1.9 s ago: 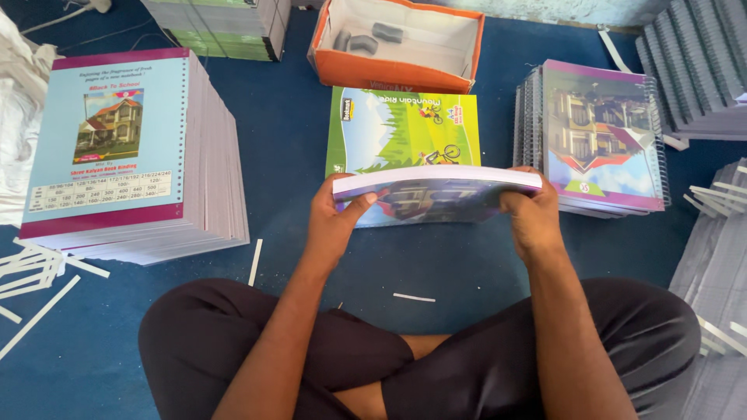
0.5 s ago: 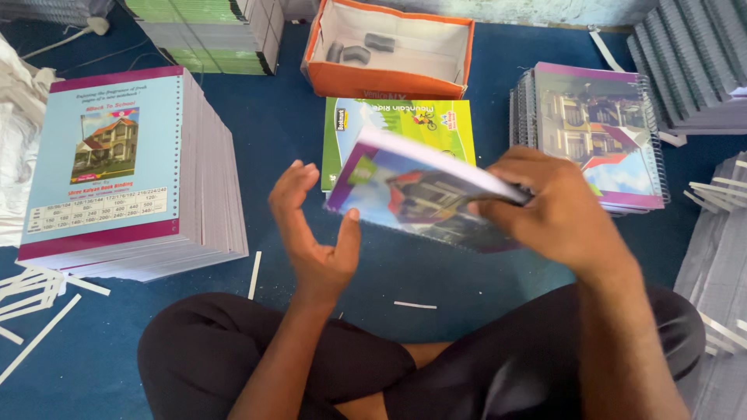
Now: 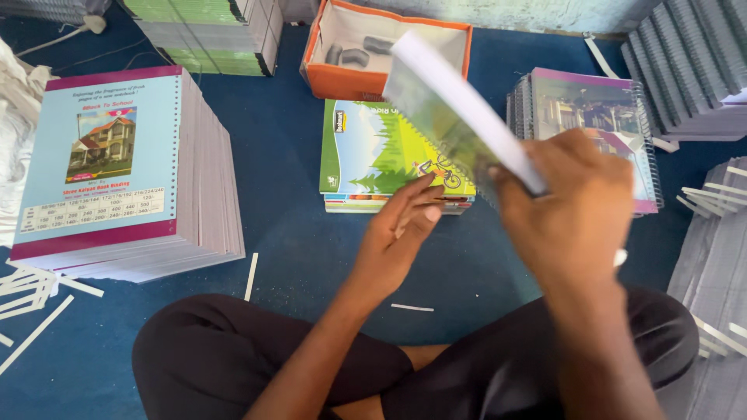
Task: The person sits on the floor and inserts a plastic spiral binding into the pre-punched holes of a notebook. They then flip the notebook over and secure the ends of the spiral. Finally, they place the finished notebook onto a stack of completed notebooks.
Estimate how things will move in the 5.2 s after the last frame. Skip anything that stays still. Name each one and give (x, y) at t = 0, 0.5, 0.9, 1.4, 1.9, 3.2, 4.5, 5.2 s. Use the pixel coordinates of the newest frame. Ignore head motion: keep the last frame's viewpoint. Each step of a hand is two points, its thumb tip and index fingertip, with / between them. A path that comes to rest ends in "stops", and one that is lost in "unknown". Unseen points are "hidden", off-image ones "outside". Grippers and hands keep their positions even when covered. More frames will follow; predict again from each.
spiral notebook with house picture and magenta-edged covers: (461, 123) (385, 187) (375, 203) (374, 197) (380, 187) (387, 190) stops
left hand: (435, 210)/(436, 177) (368, 200)/(395, 188) (368, 208)/(357, 190) (352, 206)/(336, 194) (354, 199)/(340, 183) (372, 229)/(360, 205) (373, 228)/(362, 207) (374, 227)/(368, 207)
right hand: (499, 169)/(513, 155) (386, 231)/(391, 219) (395, 241)/(405, 214) (437, 200)/(451, 187) (442, 200)/(438, 195) (435, 205)/(433, 195) (424, 229)/(463, 172) (442, 215)/(451, 179)

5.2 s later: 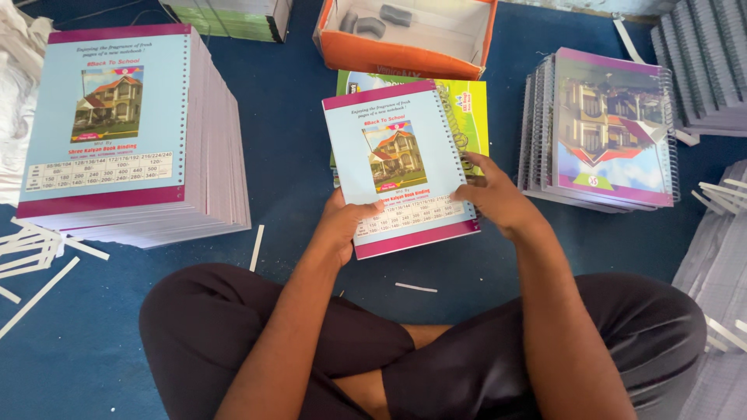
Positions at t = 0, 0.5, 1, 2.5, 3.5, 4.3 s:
spiral notebook with house picture and magenta-edged covers: (399, 168) (402, 169) (401, 170) (397, 161) (398, 146) (482, 129)
left hand: (383, 205)/(377, 184) (380, 207)/(378, 185) (382, 205)/(379, 183) (363, 171)/(365, 163) (378, 190)/(384, 169) (416, 176)/(409, 160)
right hand: (453, 196)/(464, 159) (449, 188)/(467, 163) (450, 190)/(472, 160) (450, 181)/(475, 159) (362, 142)/(363, 126) (511, 112)/(521, 104)

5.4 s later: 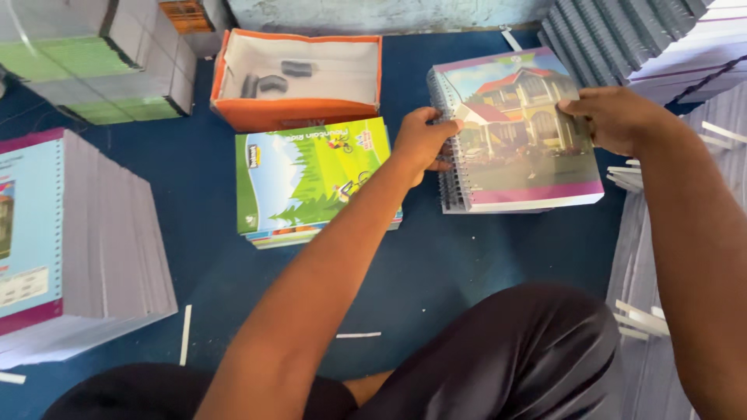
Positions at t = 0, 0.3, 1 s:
spiral notebook with house picture and magenta-edged covers: (517, 131) (516, 136) (506, 141)
left hand: (461, 124)/(451, 117) (466, 131)/(453, 120) (455, 138)/(436, 126)
right hand: (563, 103)/(559, 116) (561, 114)/(558, 119) (541, 126)/(547, 128)

